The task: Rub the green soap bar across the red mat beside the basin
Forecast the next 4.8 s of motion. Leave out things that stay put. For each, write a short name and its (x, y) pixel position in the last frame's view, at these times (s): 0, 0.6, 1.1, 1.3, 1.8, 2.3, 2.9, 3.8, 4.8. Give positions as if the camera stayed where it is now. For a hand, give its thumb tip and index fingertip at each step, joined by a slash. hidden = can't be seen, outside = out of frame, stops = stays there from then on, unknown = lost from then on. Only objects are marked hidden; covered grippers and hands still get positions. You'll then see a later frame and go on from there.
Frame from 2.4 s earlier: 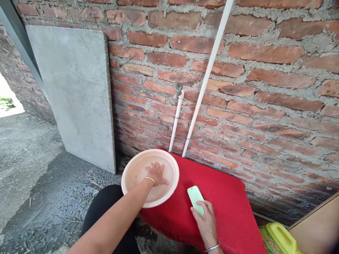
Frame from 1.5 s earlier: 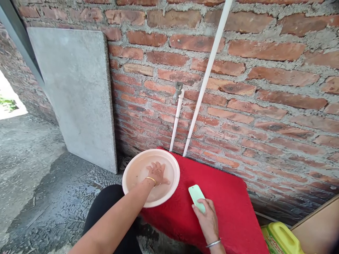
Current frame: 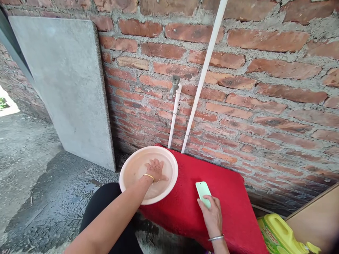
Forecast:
light green soap-shaped scrub bar: (204, 195) (205, 195) (221, 200) (196, 192) (222, 196) (188, 187) (201, 192) (209, 196) (184, 186)
right hand: (199, 198)/(202, 198) (200, 199)/(203, 198) (213, 200)/(216, 201) (192, 197)/(193, 196) (214, 195)/(217, 197) (186, 193)/(187, 191) (198, 196)/(200, 196) (203, 198)/(206, 198) (182, 193)/(183, 191)

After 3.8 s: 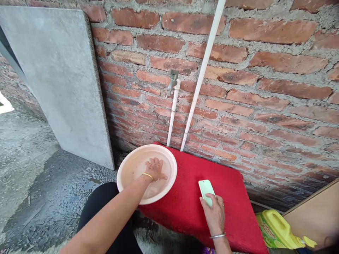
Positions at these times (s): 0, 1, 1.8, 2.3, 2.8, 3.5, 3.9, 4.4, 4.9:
light green soap-shaped scrub bar: (208, 193) (183, 184) (202, 186) (213, 190) (181, 185) (192, 188) (189, 187) (198, 185) (180, 188)
right hand: (202, 196)/(205, 196) (181, 191)/(182, 189) (198, 191)/(200, 190) (207, 192)/(209, 191) (180, 193)/(180, 190) (189, 194)/(190, 192) (185, 194)/(186, 192) (194, 189)/(196, 188) (180, 195)/(180, 192)

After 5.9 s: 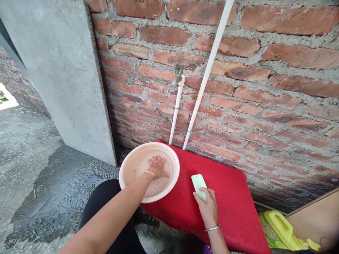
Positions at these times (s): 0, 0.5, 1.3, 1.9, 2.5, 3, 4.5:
light green soap-shaped scrub bar: (200, 187) (194, 191) (193, 190) (199, 189) (196, 187) (191, 187) (191, 185)
right hand: (196, 192)/(198, 191) (191, 196)/(192, 194) (189, 195)/(191, 193) (194, 194)/(197, 192) (191, 192)/(193, 191) (187, 193)/(189, 191) (186, 191)/(188, 189)

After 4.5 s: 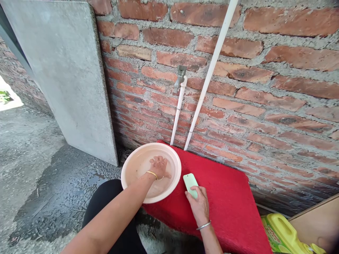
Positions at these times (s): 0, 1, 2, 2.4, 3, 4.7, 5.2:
light green soap-shaped scrub bar: (192, 186) (192, 187) (225, 194) (186, 184) (209, 185) (230, 195) (194, 187)
right hand: (188, 192)/(190, 190) (188, 194)/(190, 191) (218, 194)/(221, 196) (183, 191)/(184, 188) (204, 189)/(206, 188) (223, 194)/(226, 194) (192, 194)/(193, 190)

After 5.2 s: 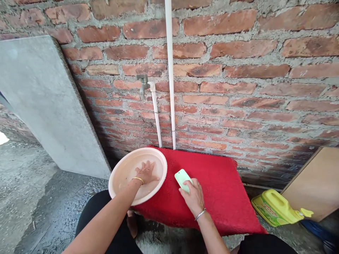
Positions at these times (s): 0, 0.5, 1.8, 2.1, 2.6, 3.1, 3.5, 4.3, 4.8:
light green soap-shaped scrub bar: (185, 181) (210, 179) (187, 175) (211, 178) (192, 183) (198, 184) (199, 186) (209, 186) (197, 188)
right hand: (183, 189)/(184, 185) (204, 182)/(207, 181) (184, 181)/(186, 179) (206, 181)/(209, 180) (191, 190)/(192, 187) (195, 190)/(197, 188) (197, 191)/(199, 189) (205, 190)/(207, 189) (195, 195)/(196, 193)

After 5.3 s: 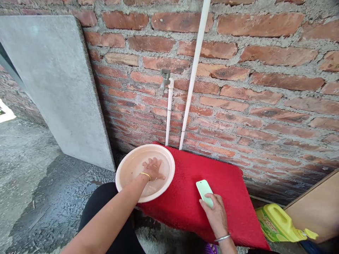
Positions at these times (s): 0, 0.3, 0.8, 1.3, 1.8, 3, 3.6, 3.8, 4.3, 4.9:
light green soap-shaped scrub bar: (206, 193) (206, 193) (206, 193) (216, 193) (210, 193) (207, 193) stops
right hand: (202, 199)/(204, 198) (202, 199)/(204, 197) (202, 198)/(204, 197) (209, 195)/(212, 195) (205, 196)/(207, 195) stops

